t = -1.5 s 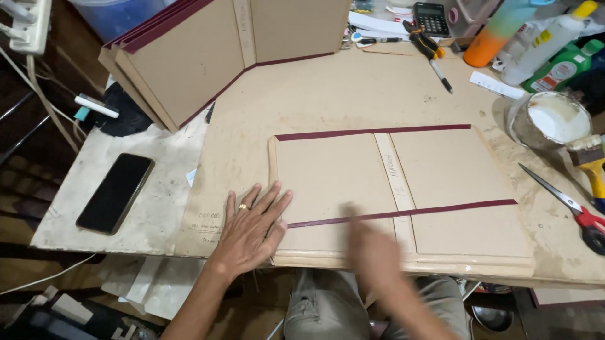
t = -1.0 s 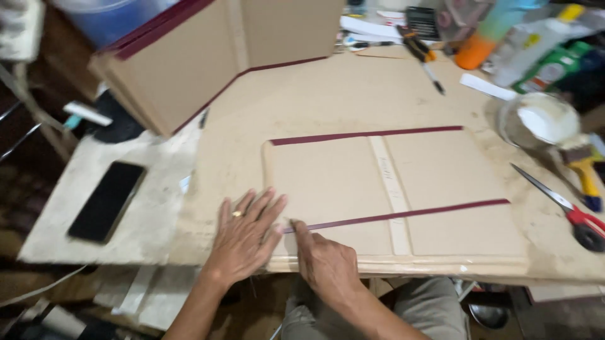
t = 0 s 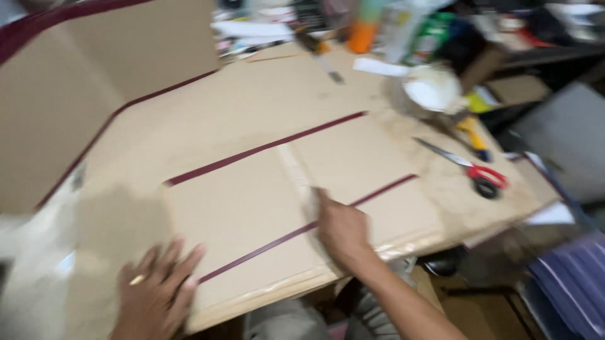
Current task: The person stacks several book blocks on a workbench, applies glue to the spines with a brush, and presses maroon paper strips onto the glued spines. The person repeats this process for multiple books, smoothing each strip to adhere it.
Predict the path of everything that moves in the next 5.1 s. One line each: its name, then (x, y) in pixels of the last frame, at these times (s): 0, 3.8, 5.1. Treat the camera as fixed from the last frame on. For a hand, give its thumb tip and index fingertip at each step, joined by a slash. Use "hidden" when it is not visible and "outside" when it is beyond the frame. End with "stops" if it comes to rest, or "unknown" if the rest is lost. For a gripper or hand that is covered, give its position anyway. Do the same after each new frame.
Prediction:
cardboard book cover with maroon edges: (297, 181) (321, 202) (288, 177)
left hand: (190, 279)/(200, 247) (147, 227)/(122, 145) (344, 204)/(344, 177)
right hand: (327, 215)/(319, 188) (446, 242)/(433, 221) (392, 220)/(387, 211)

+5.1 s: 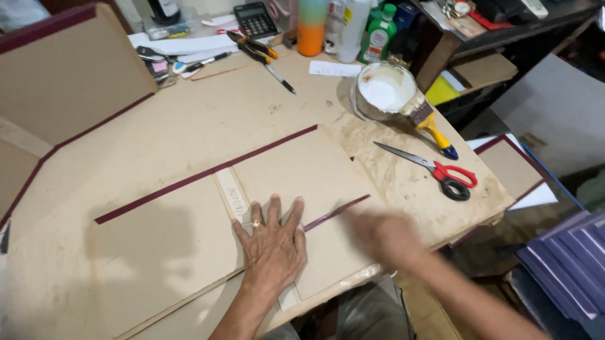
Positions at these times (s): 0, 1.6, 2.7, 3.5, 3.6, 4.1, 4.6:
cardboard book cover with maroon edges: (236, 208) (268, 195) (261, 205) (261, 199) stops
small dark smoothing tool: hidden hidden (277, 214) (269, 231) (244, 257) (204, 288) (293, 228)
left hand: (300, 230)/(299, 199) (280, 249)/(278, 241) (227, 284)/(221, 247) (184, 305)/(185, 266) (183, 308)/(180, 265) (184, 303)/(180, 265) (261, 278)/(253, 242)
right hand: (357, 236)/(353, 225) (322, 227)/(309, 205) (285, 234)/(279, 215) (274, 251)/(270, 235) (255, 284)/(243, 258) (242, 299)/(217, 273) (299, 242)/(299, 221)

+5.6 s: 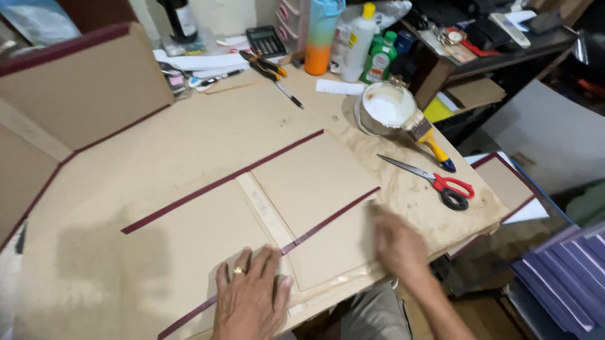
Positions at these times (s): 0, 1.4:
small dark smoothing tool: (372, 205) (169, 322)
left hand: (290, 277)/(277, 249) (162, 335)/(156, 293)
right hand: (375, 224)/(370, 210) (202, 337)/(183, 311)

